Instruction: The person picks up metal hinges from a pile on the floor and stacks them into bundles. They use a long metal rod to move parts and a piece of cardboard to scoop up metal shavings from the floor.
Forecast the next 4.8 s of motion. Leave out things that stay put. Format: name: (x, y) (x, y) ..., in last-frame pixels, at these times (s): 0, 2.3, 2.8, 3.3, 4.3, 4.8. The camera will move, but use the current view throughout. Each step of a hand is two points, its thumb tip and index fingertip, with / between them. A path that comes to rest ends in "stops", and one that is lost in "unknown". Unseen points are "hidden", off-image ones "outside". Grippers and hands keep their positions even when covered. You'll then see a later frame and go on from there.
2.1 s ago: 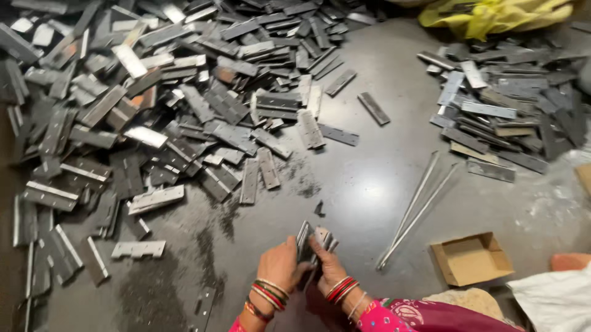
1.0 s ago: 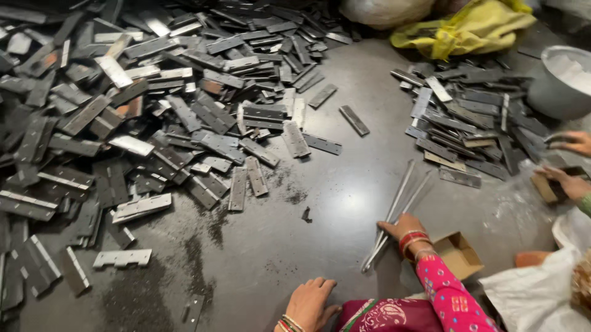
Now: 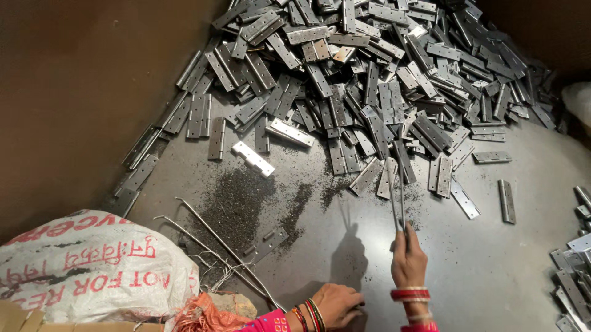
pair of hooked metal rods: (397, 198) (400, 188) (447, 80) (447, 151) (404, 126) (385, 219)
right hand: (400, 233)/(405, 220) (400, 229)/(411, 212) (443, 114)/(456, 93) (436, 194)/(448, 180) (396, 165)/(411, 146) (393, 275)/(405, 252)

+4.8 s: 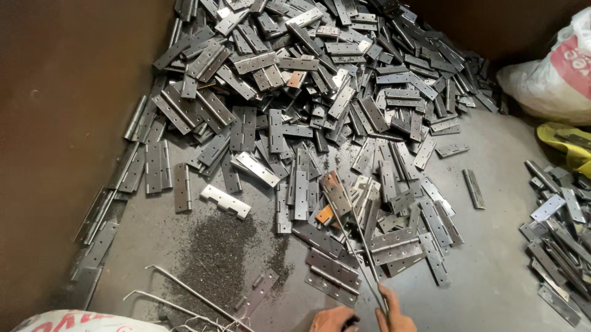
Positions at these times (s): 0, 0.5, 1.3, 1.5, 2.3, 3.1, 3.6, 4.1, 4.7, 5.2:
pair of hooked metal rods: (358, 249) (408, 137) (406, 207) (445, 162) (396, 159) (401, 239) (447, 256) (496, 275) (496, 289) (496, 289)
left hand: (360, 328)/(360, 315) (365, 316)/(365, 309) (360, 324)/(361, 313) (361, 321)/(361, 310) (363, 317)/(364, 308) outside/(376, 324) outside/(384, 321) (349, 299)/(350, 283) outside outside
right hand: (378, 305)/(384, 278) (408, 160)/(419, 148) (409, 257)/(418, 241) (435, 190)/(449, 181) (415, 194)/(419, 181) (426, 312)/(434, 290) outside/(486, 326) (474, 330)/(492, 318) outside outside

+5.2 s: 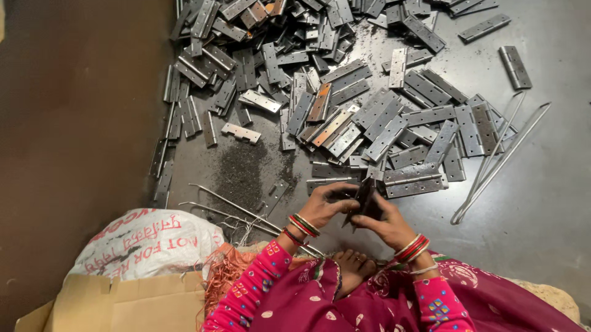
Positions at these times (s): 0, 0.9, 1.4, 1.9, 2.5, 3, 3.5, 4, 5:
bundle of metal hinges: (366, 200) (378, 188) (386, 189) (392, 187) (388, 201) (394, 194) (400, 197) (384, 183) (373, 192)
left hand: (355, 205)/(359, 189) (329, 189)/(327, 176) (326, 171)/(329, 166) (337, 175)/(326, 160) (351, 182)/(348, 170) (344, 190)/(341, 178) (318, 162)/(315, 163) (353, 180)/(365, 182) (374, 192)/(364, 175)
right hand: (356, 217)/(357, 191) (369, 193)/(381, 178) (382, 191)/(383, 183) (389, 183)/(391, 178) (390, 180)/(381, 182) (408, 172)/(399, 177) (417, 175)/(400, 180) (399, 175)/(389, 167) (390, 180)/(378, 181)

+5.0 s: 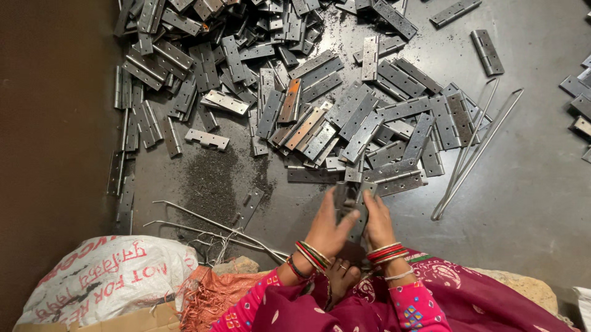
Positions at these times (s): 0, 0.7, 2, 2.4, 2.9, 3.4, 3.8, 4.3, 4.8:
bundle of metal hinges: (353, 208) (440, 203) (391, 204) (393, 202) (375, 205) (378, 208) (368, 210) (370, 213) (358, 200)
left hand: (354, 213)/(342, 192) (398, 183)/(399, 175) (387, 123)/(354, 88) (377, 143)/(358, 107) (370, 167)/(364, 140) (365, 199)/(357, 176) (371, 181)/(367, 168) (370, 197)/(346, 172) (350, 214)/(335, 188)
right hand: (370, 193)/(357, 193) (447, 181)/(446, 185) (394, 182)/(389, 184) (395, 183)/(395, 183) (378, 187)/(386, 182) (380, 188)/(383, 185) (370, 189)/(380, 184) (368, 193)/(381, 189) (352, 197)/(367, 189)

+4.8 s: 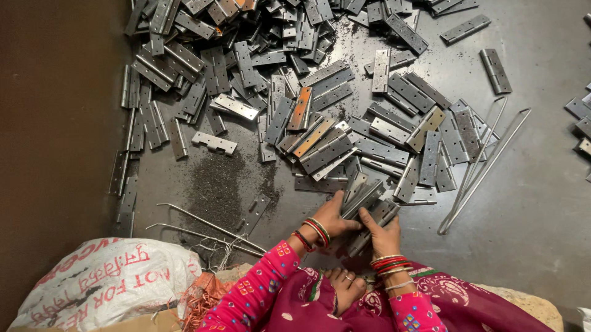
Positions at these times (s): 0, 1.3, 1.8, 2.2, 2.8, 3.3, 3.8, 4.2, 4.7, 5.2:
bundle of metal hinges: (368, 214) (343, 212) (336, 227) (342, 217) (331, 227) (357, 224) outside outside hidden hidden
rusty orange hinge: (300, 108) (300, 108) (300, 108) (300, 108) (300, 108) (300, 108) (300, 108) (300, 108) (300, 108) (312, 104)
left hand: (359, 227)/(344, 200) (329, 230)/(336, 199) (333, 241)/(333, 202) (330, 239)/(333, 201) (322, 238)/(326, 206) (362, 240)/(347, 212) (416, 239)/(418, 198) (378, 242)/(379, 218) (357, 224)/(357, 204) (328, 118)/(297, 106)
right hand: (363, 211)/(377, 203) (339, 227)/(343, 209) (336, 236)/(337, 209) (338, 232)/(346, 206) (333, 239)/(334, 213) (361, 215)/(342, 216) outside (566, 134)/(572, 134) (398, 196)/(406, 187) (363, 196)/(381, 180)

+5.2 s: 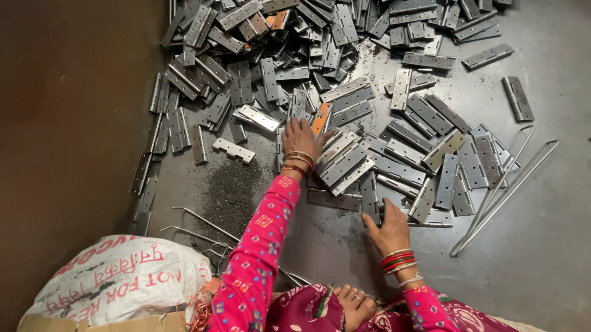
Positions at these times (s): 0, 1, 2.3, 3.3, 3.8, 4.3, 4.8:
bundle of metal hinges: (343, 160) (344, 160) (352, 190) (366, 214) (363, 217) (363, 222) (367, 239)
left hand: (335, 134)/(305, 120) (336, 137)/(316, 122) (347, 203)/(331, 170) (356, 232)/(355, 198) (350, 244)/(341, 195) (355, 238)/(356, 207) (360, 254)/(349, 202)
right hand: (366, 215)/(386, 199) (358, 184)/(360, 185) (355, 201)/(355, 198) (367, 233)/(377, 211) (362, 241)/(378, 204) (355, 236)/(369, 215) (351, 260)/(377, 216)

